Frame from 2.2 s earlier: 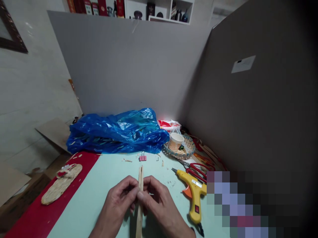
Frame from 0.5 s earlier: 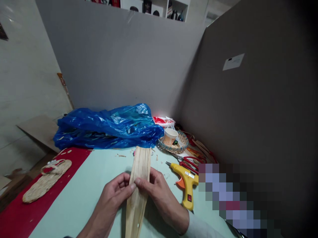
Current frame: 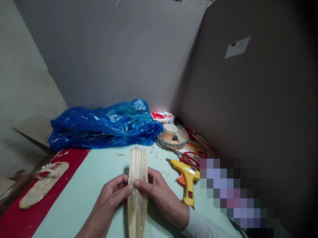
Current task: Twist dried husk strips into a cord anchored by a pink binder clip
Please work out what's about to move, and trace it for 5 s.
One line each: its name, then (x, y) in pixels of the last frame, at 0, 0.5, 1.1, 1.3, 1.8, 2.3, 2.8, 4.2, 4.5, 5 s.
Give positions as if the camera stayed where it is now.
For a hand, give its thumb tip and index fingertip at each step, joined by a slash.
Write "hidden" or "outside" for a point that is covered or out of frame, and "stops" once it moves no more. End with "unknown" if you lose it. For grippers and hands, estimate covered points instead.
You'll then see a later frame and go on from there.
dried corn husk strips: (138, 197) (138, 198) (137, 199) (137, 200) (140, 201) (136, 200) (136, 196) (131, 201) stops
left hand: (137, 186)/(137, 185) (138, 182)/(142, 175) (139, 190)/(140, 180) (140, 189)/(141, 175) (138, 187)/(145, 174) (137, 189)/(144, 177) (135, 188)/(138, 177) (137, 181)/(136, 174) (137, 181)/(139, 175) (136, 178)/(141, 169)
right hand: (135, 183)/(132, 178) (136, 183)/(130, 176) (134, 188)/(129, 178) (133, 189)/(128, 180) (136, 191)/(127, 183) (130, 189)/(125, 180) (131, 186)/(126, 182) (134, 185)/(137, 188) (133, 186)/(138, 188) (137, 182)/(137, 183)

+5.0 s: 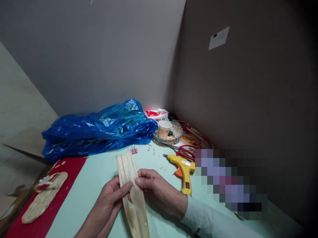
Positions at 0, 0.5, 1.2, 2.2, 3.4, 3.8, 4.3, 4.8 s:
dried corn husk strips: (133, 200) (132, 198) (125, 206) (122, 206) (130, 198) (144, 193) (144, 184) (147, 185)
left hand: (134, 179)/(139, 169) (134, 178)/(138, 170) (129, 175)/(131, 178) (132, 180)/(133, 171) (136, 182)/(136, 179) (141, 190)/(145, 187) (143, 191)/(142, 190) unknown
right hand: (135, 182)/(136, 183) (135, 181)/(137, 183) (126, 193)/(129, 194) (134, 177)/(134, 172) (137, 171)/(139, 177) (141, 165)/(145, 173) (146, 158)/(146, 164) (145, 160)/(150, 166)

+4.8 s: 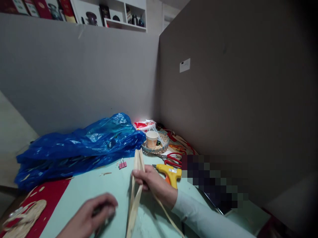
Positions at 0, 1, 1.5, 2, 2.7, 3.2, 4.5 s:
dried corn husk strips: (135, 198) (129, 199) (115, 216) (113, 214) (120, 217) (122, 217) (111, 228)
right hand: (133, 172)/(138, 178) (125, 205)/(121, 209) (114, 220)/(119, 209) (125, 207)/(125, 205) (122, 187)/(127, 195) (123, 188)/(126, 198) (121, 195)/(117, 190)

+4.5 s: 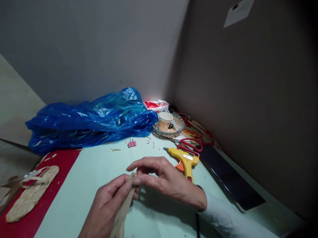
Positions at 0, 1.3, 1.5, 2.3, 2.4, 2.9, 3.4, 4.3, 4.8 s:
dried corn husk strips: (123, 210) hidden hidden (111, 166) (112, 167) (127, 182) (128, 184) (120, 191) (132, 192)
pink binder clip: (132, 143) (132, 143) (132, 143) (128, 149) (130, 162) (137, 174) (139, 176) (135, 176) (146, 153)
left hand: (136, 179)/(138, 182) (138, 177)/(136, 191) (139, 178)/(133, 195) (114, 162)/(113, 175) (115, 163)/(114, 177) (132, 176)/(132, 193) (132, 184)/(139, 181) (136, 183)/(135, 192) (144, 164)/(145, 162)
right hand: (134, 178)/(129, 171) (135, 178)/(137, 185) (135, 176)/(138, 184) (131, 145)/(131, 147) (132, 154)/(133, 156) (143, 181)/(138, 166) (146, 177)/(137, 171) (143, 177)/(139, 159) (150, 164)/(147, 149)

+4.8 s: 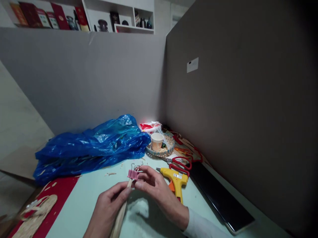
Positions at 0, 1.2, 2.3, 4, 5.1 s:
dried corn husk strips: (121, 213) (141, 208) (126, 212) (136, 215) (125, 212)
pink binder clip: (133, 175) (132, 168) (134, 174) (141, 172) (143, 169)
left hand: (133, 186)/(136, 184) (140, 174)/(137, 181) (143, 182)/(131, 191) (147, 182)/(149, 178) (142, 181)/(139, 184)
right hand: (135, 184)/(136, 170) (139, 182)/(141, 185) (145, 184)/(145, 192) (139, 179)/(136, 180) (139, 180)/(138, 178)

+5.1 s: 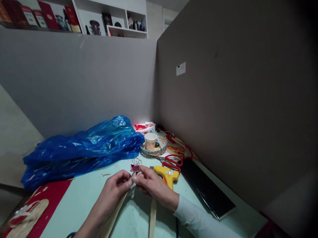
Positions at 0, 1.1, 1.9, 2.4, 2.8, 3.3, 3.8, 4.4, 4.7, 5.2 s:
dried corn husk strips: (118, 208) (128, 204) (129, 210) (130, 207) (129, 212) (131, 208) (131, 207) (128, 208) (130, 209) (125, 201)
pink binder clip: (135, 167) (132, 166) (140, 169) (139, 174) (134, 181) (134, 183) (140, 171) (136, 173) (140, 171) (130, 165)
left hand: (135, 179)/(132, 182) (138, 177)/(138, 176) (137, 178)/(137, 188) (137, 179)/(138, 187) (137, 181)/(137, 190) (138, 183)/(138, 191) (140, 179)/(139, 187) (138, 181)/(140, 191) (141, 182)/(139, 190) (133, 169)/(134, 175)
right hand: (131, 177)/(131, 176) (136, 170)/(138, 181) (137, 168)/(140, 174) (136, 170)/(139, 178) (135, 182)/(136, 180) (135, 181)/(136, 180) (136, 172)/(139, 175) (135, 175)/(139, 178) (136, 172)/(139, 176) (147, 157)/(147, 158)

